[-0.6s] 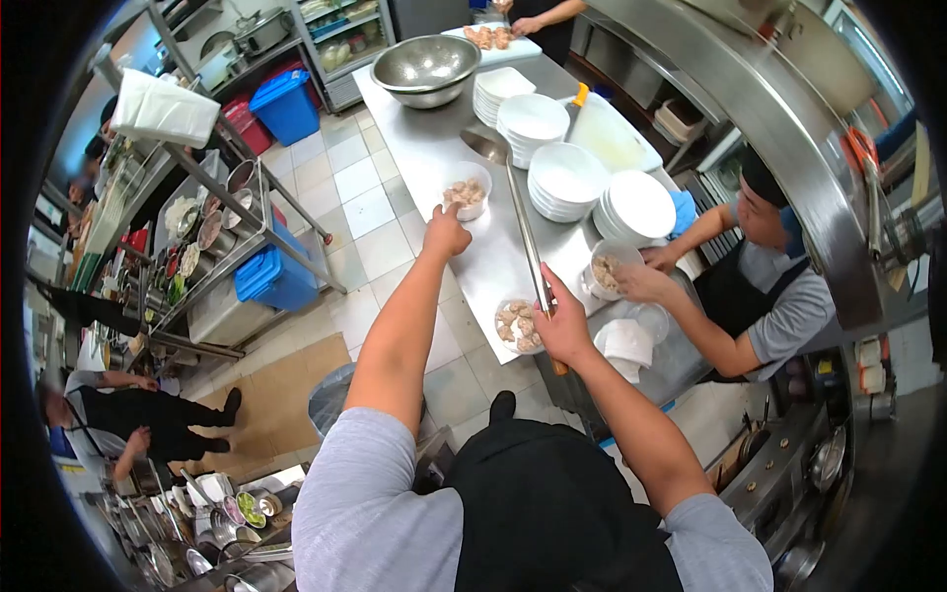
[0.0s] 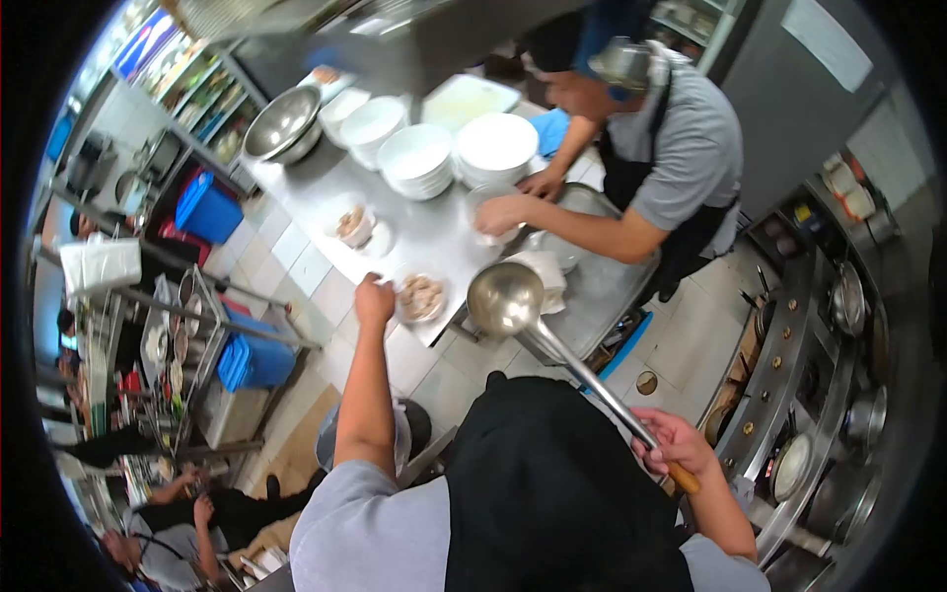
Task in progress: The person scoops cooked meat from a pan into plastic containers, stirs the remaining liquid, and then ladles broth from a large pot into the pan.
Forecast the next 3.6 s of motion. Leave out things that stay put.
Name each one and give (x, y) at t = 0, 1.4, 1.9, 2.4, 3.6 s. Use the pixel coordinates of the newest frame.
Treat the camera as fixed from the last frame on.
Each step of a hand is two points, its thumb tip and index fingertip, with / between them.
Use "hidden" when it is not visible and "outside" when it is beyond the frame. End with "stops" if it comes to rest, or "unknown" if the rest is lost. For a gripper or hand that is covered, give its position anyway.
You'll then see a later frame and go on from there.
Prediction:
long steel ladle with wooden handle: (580, 370) (862, 486) hidden (869, 524) (881, 497)
left hand: (389, 284)/(379, 278) (803, 413)/(805, 413) (835, 420)/(834, 421) (822, 451)/(821, 451) (827, 409)/(825, 410)
right hand: (657, 456)/(633, 407) (841, 498)/(844, 501) (863, 523)/(861, 535) (855, 531)/(858, 534) unknown

